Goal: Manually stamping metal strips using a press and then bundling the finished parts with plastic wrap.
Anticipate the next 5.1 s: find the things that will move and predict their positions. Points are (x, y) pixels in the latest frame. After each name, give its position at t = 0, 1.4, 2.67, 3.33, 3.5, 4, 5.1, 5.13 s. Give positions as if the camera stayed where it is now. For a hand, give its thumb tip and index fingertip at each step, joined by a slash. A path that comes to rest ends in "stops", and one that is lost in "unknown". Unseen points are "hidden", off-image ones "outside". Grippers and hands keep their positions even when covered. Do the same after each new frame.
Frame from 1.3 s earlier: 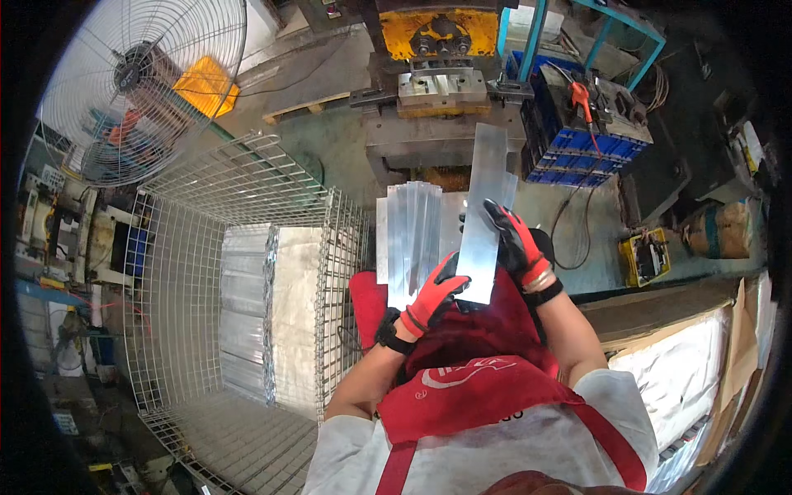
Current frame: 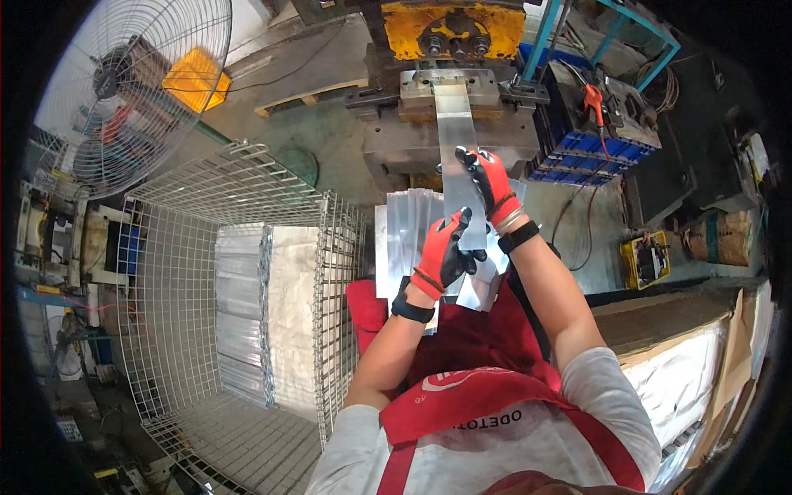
flat metal strip: (459, 163) (459, 160) (468, 182) (460, 159) (458, 159) (460, 159) (464, 164) (465, 164)
left hand: (464, 213)/(478, 224) (462, 208)/(467, 215) (454, 260)/(464, 247) (462, 213)/(474, 221) (459, 213)/(470, 218) (462, 211)/(469, 217) (462, 221)/(474, 228) (463, 231)/(476, 235)
right hand: (464, 153)/(460, 156) (464, 157)/(459, 166) (476, 157)/(482, 167) (465, 135)/(460, 137) (467, 152)/(455, 149) (464, 153)/(456, 153) (471, 161)/(462, 162) (476, 168)/(465, 165)

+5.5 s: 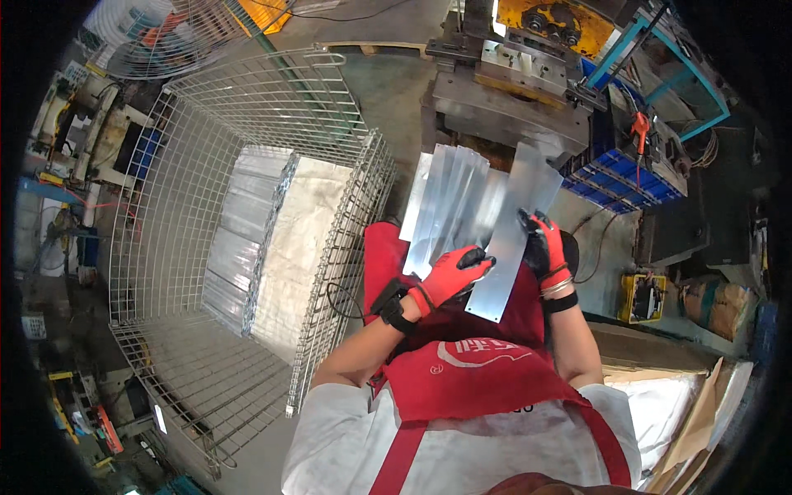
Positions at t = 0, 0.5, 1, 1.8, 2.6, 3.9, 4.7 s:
flat metal strip: (510, 231) (455, 221) (458, 218) (455, 211) hidden hidden hidden
flat metal strip: hidden (525, 221) (525, 221) (524, 224) (515, 144) stops
left hand: (485, 266)/(483, 264) (437, 249)/(429, 253) (458, 250)/(440, 238) (487, 256)/(490, 246) (486, 185)/(518, 201) (507, 178)/(517, 188) (502, 178)/(515, 187)
right hand: (527, 223)/(523, 215) (533, 235)/(522, 227) (548, 240)/(538, 232) (551, 243)/(552, 229) (528, 143)/(526, 145) (524, 130)/(514, 138) (522, 131)/(513, 142)

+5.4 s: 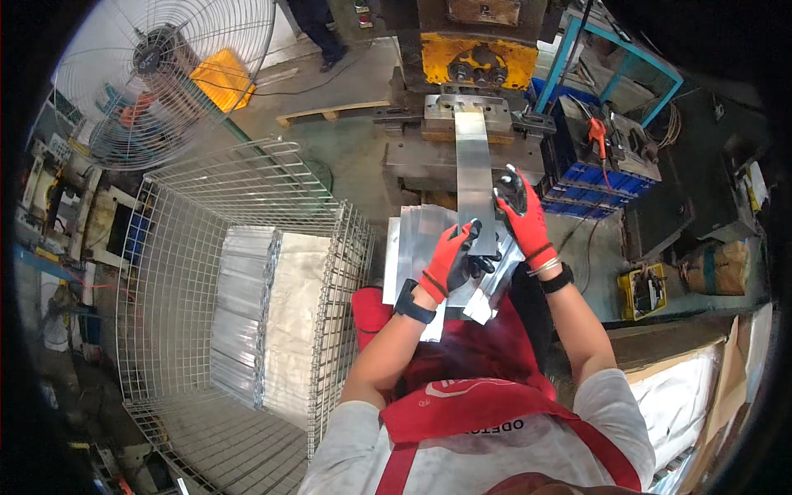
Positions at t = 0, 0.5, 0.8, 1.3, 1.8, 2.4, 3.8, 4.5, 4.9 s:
flat metal strip: (475, 181) (502, 213) (477, 273) (485, 189) (477, 191) (475, 177) stops
left hand: (466, 224)/(479, 231) (473, 270)/(485, 266) (436, 311)/(440, 290) (445, 268)/(461, 259) (462, 255)/(477, 256) (469, 227)/(488, 233) stops
right hand: (499, 199)/(510, 175) (508, 227)/(501, 191) (501, 262)/(493, 238) (489, 184)/(497, 191) (484, 179)/(490, 189) (480, 164)/(480, 167) (482, 174)/(471, 169) (479, 171)/(472, 175) (482, 168)/(476, 172)

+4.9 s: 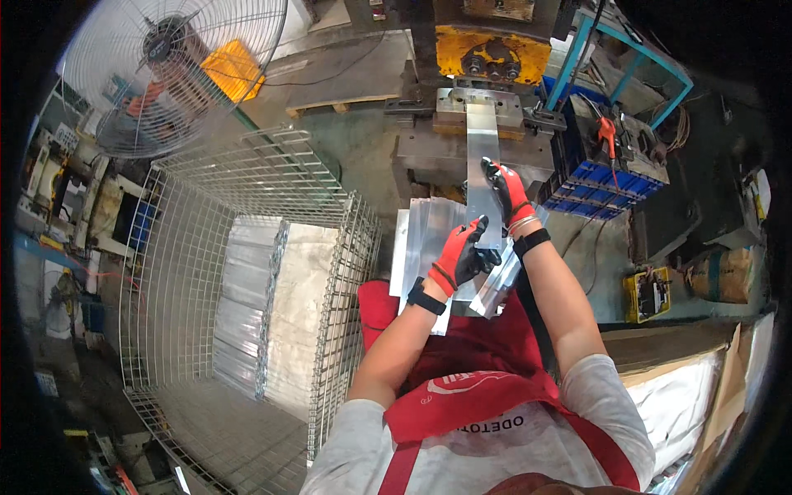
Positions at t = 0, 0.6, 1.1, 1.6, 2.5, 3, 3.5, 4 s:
flat metal strip: (484, 174) (500, 258) (439, 259) (446, 258) hidden hidden hidden hidden
flat metal strip: hidden hidden (512, 259) (512, 259) (501, 233) (485, 186) (483, 181) (481, 174)
left hand: (478, 220)/(492, 226) (462, 322)/(480, 307) (455, 303)/(419, 287) (477, 307)/(460, 271) (473, 308)/(477, 282) (474, 267)/(480, 243) (483, 239)/(481, 228) (480, 212)/(477, 230)
right hand: (490, 161)/(483, 165) (513, 254)/(504, 238) (525, 259)/(507, 253) (548, 267)/(540, 258) (518, 221)/(521, 210) (486, 170)/(474, 172) (486, 166)/(476, 165) (486, 161)/(475, 156)

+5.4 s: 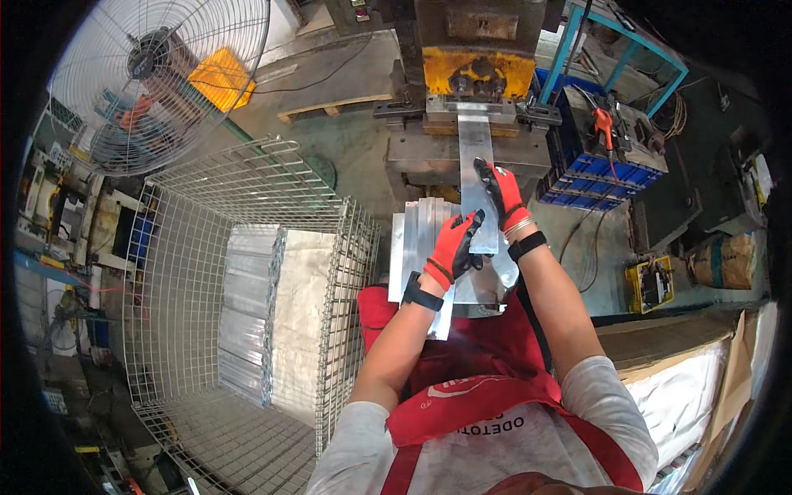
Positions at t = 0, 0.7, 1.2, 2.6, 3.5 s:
flat metal strip: (478, 178) (476, 223) (491, 206) (475, 176) (477, 176)
left hand: (478, 211)/(478, 226) (442, 272)/(437, 265) (417, 250)/(403, 226) (477, 225)/(482, 229) (474, 217)/(481, 225)
right hand: (484, 161)/(477, 170) (489, 218)/(507, 166) (495, 207)/(498, 205) (479, 167)/(472, 167) (481, 165)/(477, 173)

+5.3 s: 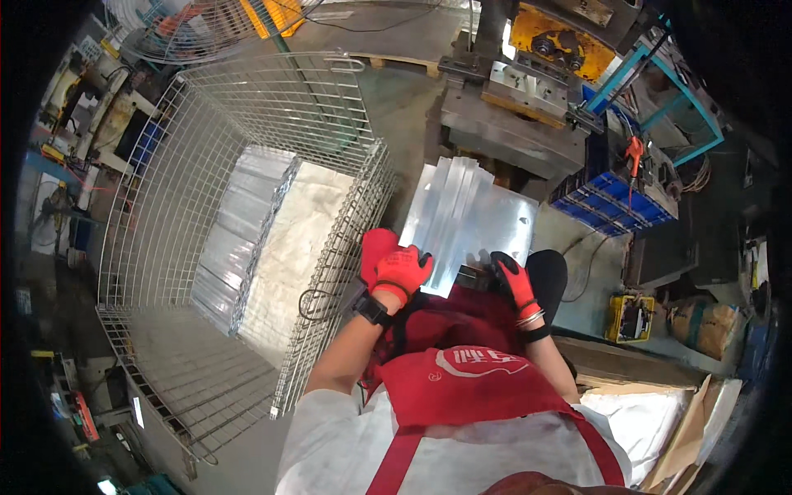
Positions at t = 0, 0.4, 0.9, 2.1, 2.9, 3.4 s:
stack of metal strips: (445, 225) (447, 227) (450, 217) (495, 216) (500, 212) (500, 241)
left hand: (431, 260)/(414, 260) (418, 255)/(390, 239) (446, 257)/(433, 251) (463, 247)/(465, 226) (459, 270)/(467, 259) (461, 317)/(470, 280)
right hand: (498, 261)/(494, 256) (476, 258)/(467, 263) (475, 269)/(472, 265) (488, 246)/(491, 245) (502, 267)/(494, 251) (488, 299)/(492, 276)

